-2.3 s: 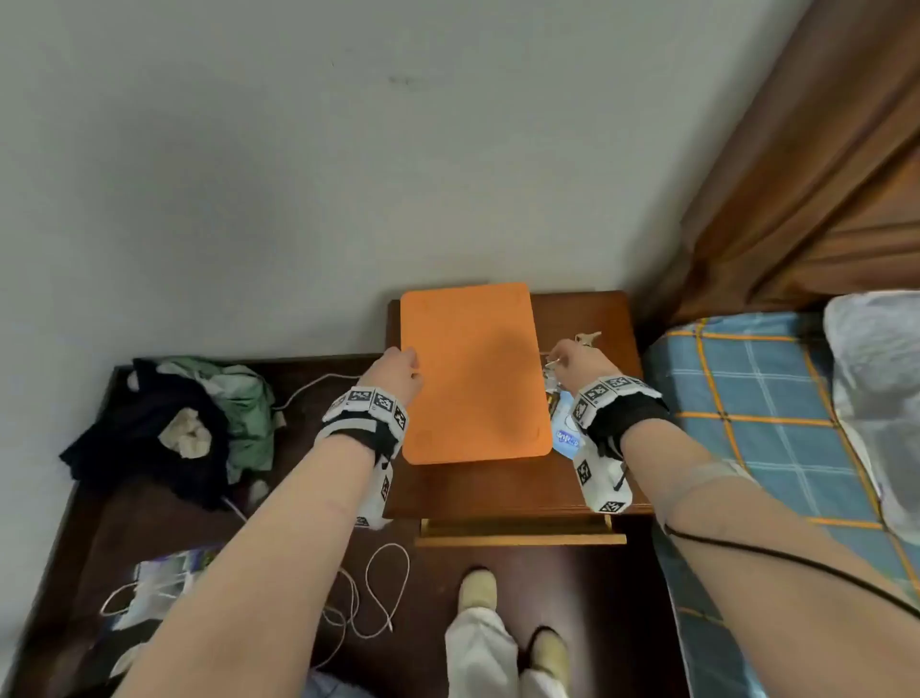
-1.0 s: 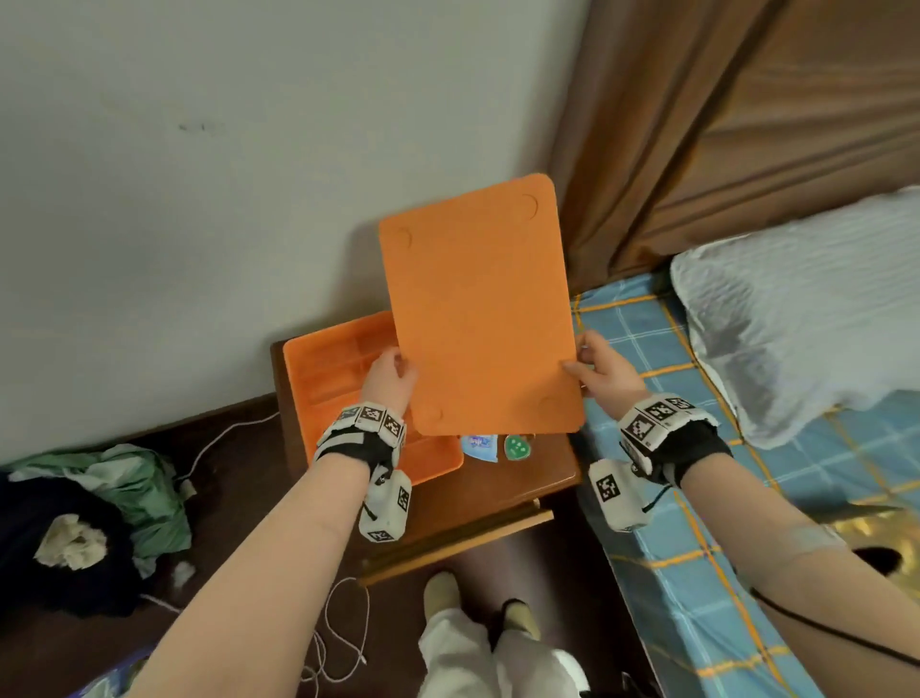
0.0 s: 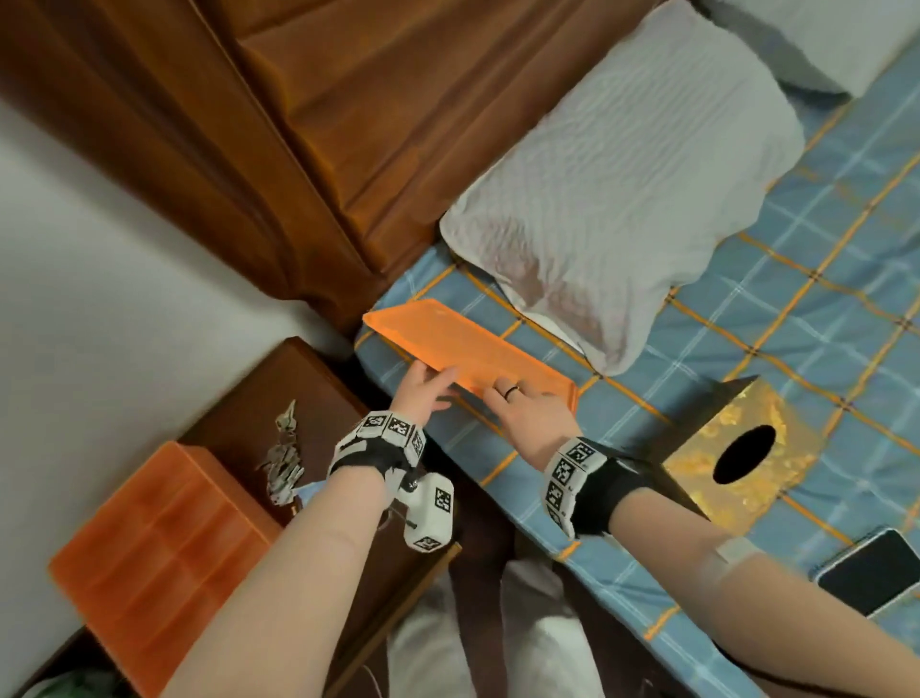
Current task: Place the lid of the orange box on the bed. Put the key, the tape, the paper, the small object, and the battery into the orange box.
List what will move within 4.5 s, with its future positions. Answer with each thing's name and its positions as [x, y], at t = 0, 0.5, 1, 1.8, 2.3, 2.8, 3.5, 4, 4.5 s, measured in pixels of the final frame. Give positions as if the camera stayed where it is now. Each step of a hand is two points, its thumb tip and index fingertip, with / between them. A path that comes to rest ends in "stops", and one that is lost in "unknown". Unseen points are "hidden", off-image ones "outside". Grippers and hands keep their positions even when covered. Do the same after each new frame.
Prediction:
orange plastic lid: [471, 353] [489, 343] [505, 341] [530, 314] stops
bunch of metal keys: [283, 461] [283, 461] [283, 461] [283, 461] [293, 441] [296, 438] [277, 429] [196, 426] [102, 495]
left hand: [456, 368]/[452, 360] [443, 372]/[442, 373] [415, 387]/[418, 382] [280, 458]/[264, 444] [296, 467]/[266, 450] [280, 459]/[275, 449] [274, 437]/[269, 430] [196, 434]/[197, 424] [72, 520]/[67, 514]
right hand: [527, 460]/[497, 413] [490, 409]/[463, 378] [491, 406]/[476, 391] [311, 427]/[286, 413] [306, 430]/[279, 422] [303, 426]/[299, 420] [280, 422]/[272, 421] [207, 422]/[218, 433] [133, 514]/[132, 491]

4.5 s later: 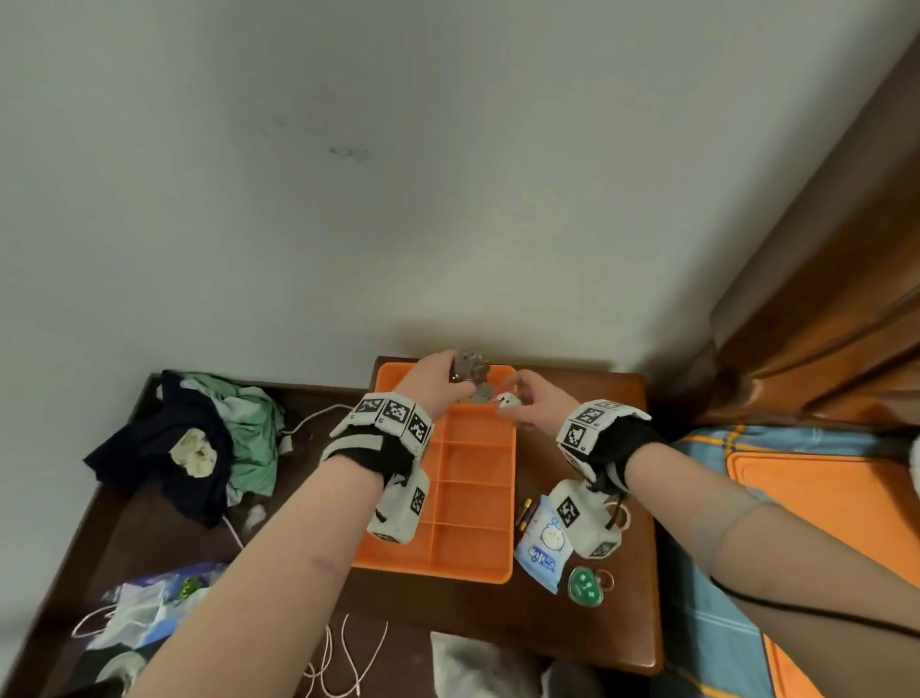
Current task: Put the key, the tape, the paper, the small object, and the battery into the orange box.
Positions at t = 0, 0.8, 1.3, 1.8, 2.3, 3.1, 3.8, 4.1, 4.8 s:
bunch of metal keys: [476, 374] [420, 382] stops
small tape roll: [620, 515] [620, 515] [620, 515] [620, 515] [617, 515] [613, 515] [595, 522] [597, 517] [517, 412]
blue tissue packet: [546, 543] [546, 543] [546, 543] [546, 543] [546, 543] [557, 521] [556, 526] [563, 525] [458, 429]
left hand: [474, 383]/[475, 377] [399, 381]/[412, 380] [405, 390]/[423, 380] [402, 384]/[406, 385] [447, 381]/[455, 374] [566, 571]/[556, 529] [576, 591]/[553, 534] [577, 576]/[553, 524] [477, 453]/[449, 404]
right hand: [494, 413]/[497, 392] [437, 382]/[434, 379] [438, 388]/[428, 378] [437, 405]/[432, 388] [493, 390]/[486, 380] [615, 539]/[609, 499] [601, 538]/[599, 509] [598, 534]/[599, 503] [513, 427]/[516, 403]

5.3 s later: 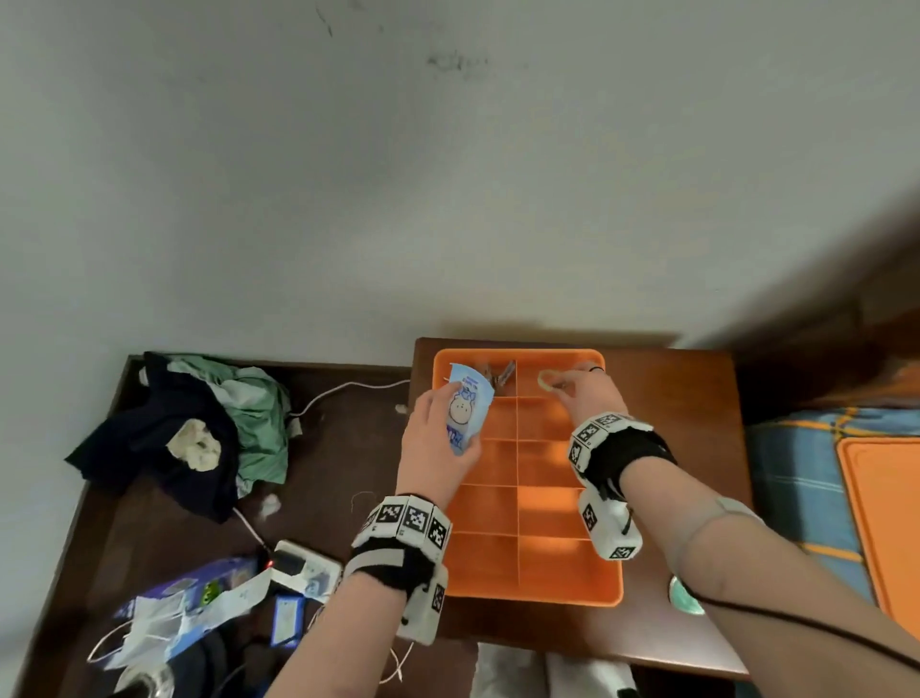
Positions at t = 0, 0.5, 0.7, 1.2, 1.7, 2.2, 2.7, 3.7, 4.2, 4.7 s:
blue tissue packet: [467, 406] [472, 399] [484, 400] [499, 394] [473, 412] [476, 418] stops
green keychain: [686, 596] [686, 596] [686, 596] hidden hidden hidden hidden [678, 582] [683, 543] [559, 421]
left hand: [476, 436]/[455, 382] [482, 427]/[458, 373] [489, 429]/[469, 370] [481, 408]/[480, 349] [451, 392]/[452, 385] [453, 401]/[461, 387] [464, 408]/[469, 387] [693, 606]/[670, 548] [701, 554]/[690, 539] [569, 430]/[563, 414]
right hand: [550, 385]/[546, 382] [566, 381]/[543, 380] [552, 379]/[540, 373] [525, 383]/[516, 367] [501, 407]/[495, 401] [505, 414]/[490, 390] [518, 412]/[503, 379] [710, 605]/[695, 561] [724, 525]/[700, 503] [625, 515]/[598, 497]

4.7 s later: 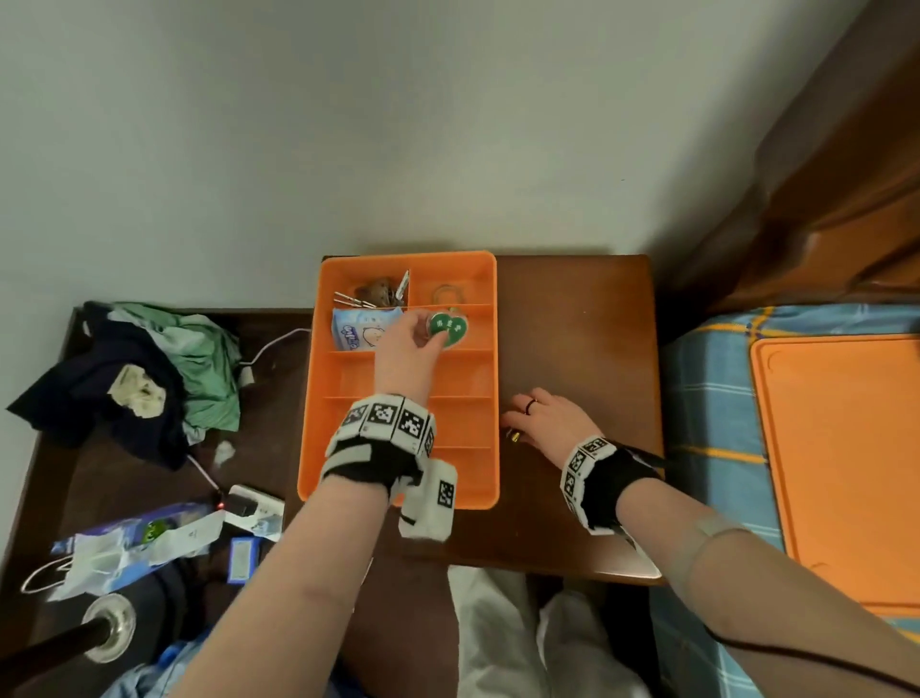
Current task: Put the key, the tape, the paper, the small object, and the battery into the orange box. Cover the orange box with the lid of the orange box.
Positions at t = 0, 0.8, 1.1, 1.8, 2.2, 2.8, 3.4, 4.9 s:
orange plastic lid: [848, 463] [848, 463] [848, 463] [848, 463] [848, 463] [848, 463] [848, 463] [736, 406]
black and gold battery: [510, 433] hidden hidden [391, 354] [353, 383] [364, 385] [377, 387] [377, 387]
black and gold battery: [517, 438] hidden hidden [399, 355] [347, 383] [373, 391] [409, 401] hidden
left hand: [443, 330]/[442, 316] [446, 330]/[459, 310] [446, 341]/[455, 319] [330, 368]/[333, 347] [323, 360]/[320, 351] [351, 332]/[346, 303] [748, 372]/[753, 347] [687, 335]/[694, 308]
right hand: [521, 427]/[498, 411] [536, 428]/[532, 404] [550, 426]/[525, 400] [403, 356]/[395, 343] [366, 375]/[362, 372] [397, 351]/[399, 347] outside outside

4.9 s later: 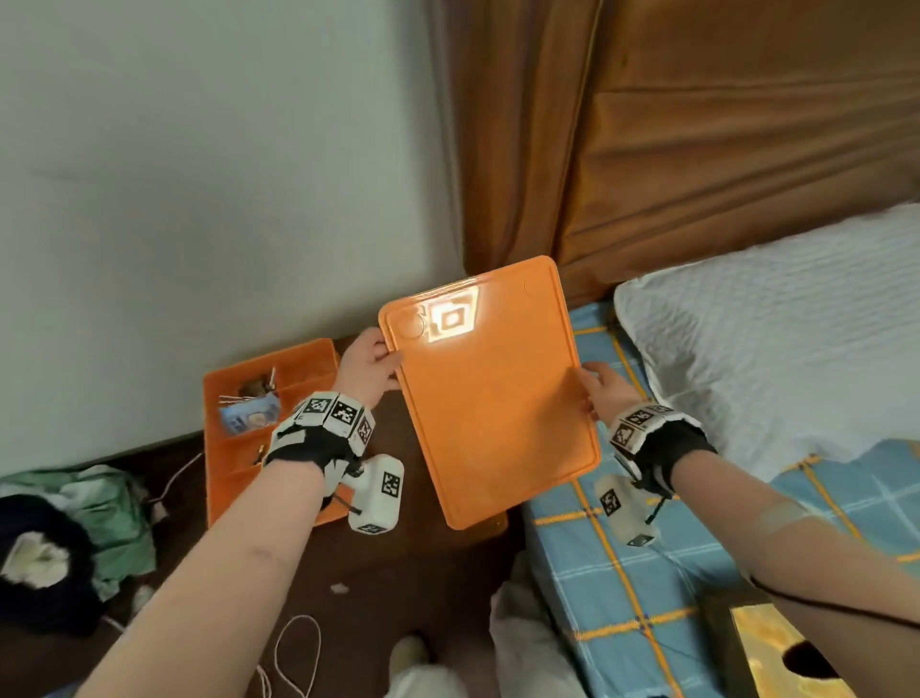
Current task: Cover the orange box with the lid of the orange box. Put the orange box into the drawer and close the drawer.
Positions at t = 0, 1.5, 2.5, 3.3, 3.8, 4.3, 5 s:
orange plastic lid: [492, 389] [254, 402] [305, 443] [296, 422] stops
wooden drawer: hidden hidden hidden hidden [376, 571] [379, 577] [386, 653]
left hand: [402, 352]/[404, 337] [135, 501]/[136, 479] [212, 523]/[200, 513] [219, 610]/[213, 603] [275, 633]/[246, 619] [274, 629]/[269, 607] [277, 688]/[275, 696]
right hand: [578, 365]/[580, 365] [294, 376]/[311, 360] [349, 421]/[357, 409] [431, 530]/[423, 537] [468, 555]/[485, 528] [479, 540]/[478, 535] [492, 619]/[491, 621]

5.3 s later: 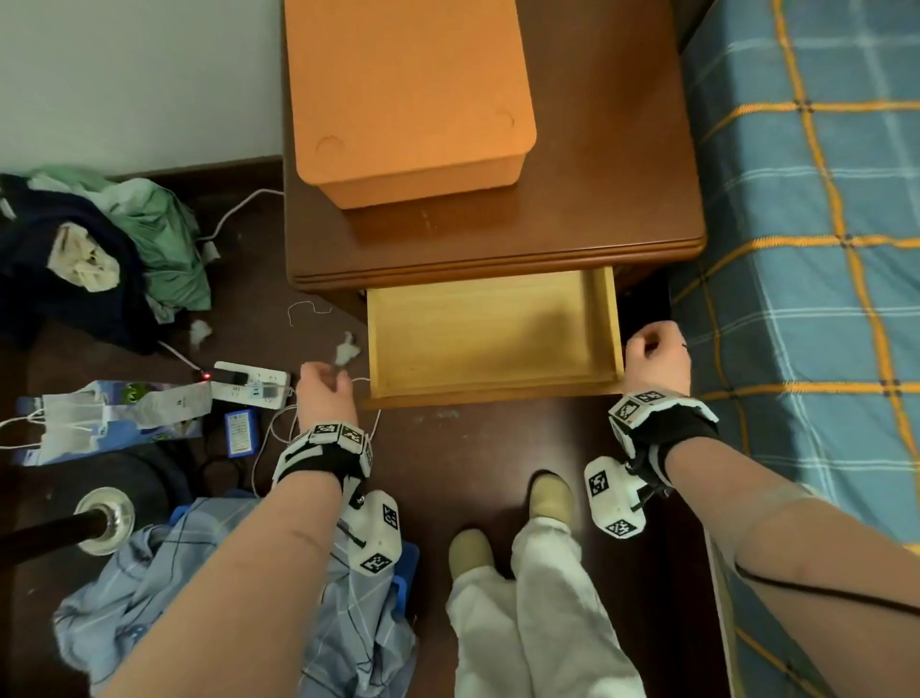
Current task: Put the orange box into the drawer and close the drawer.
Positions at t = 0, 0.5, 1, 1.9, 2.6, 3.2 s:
orange plastic lid: [408, 72] [409, 64] [441, 76] [512, 64] [514, 152] [529, 425]
orange compartment box: [423, 184] [424, 191] hidden hidden hidden [546, 543]
left hand: [340, 369]/[330, 366] [291, 146]/[291, 138] [377, 141]/[379, 154] [355, 52]/[335, 64] [365, 199]/[367, 205] [384, 554]/[376, 564]
right hand: [644, 335]/[641, 333] [499, 135]/[539, 124] [565, 63]/[589, 88] [640, 43]/[646, 62] [660, 154]/[670, 170] [702, 447]/[701, 452]

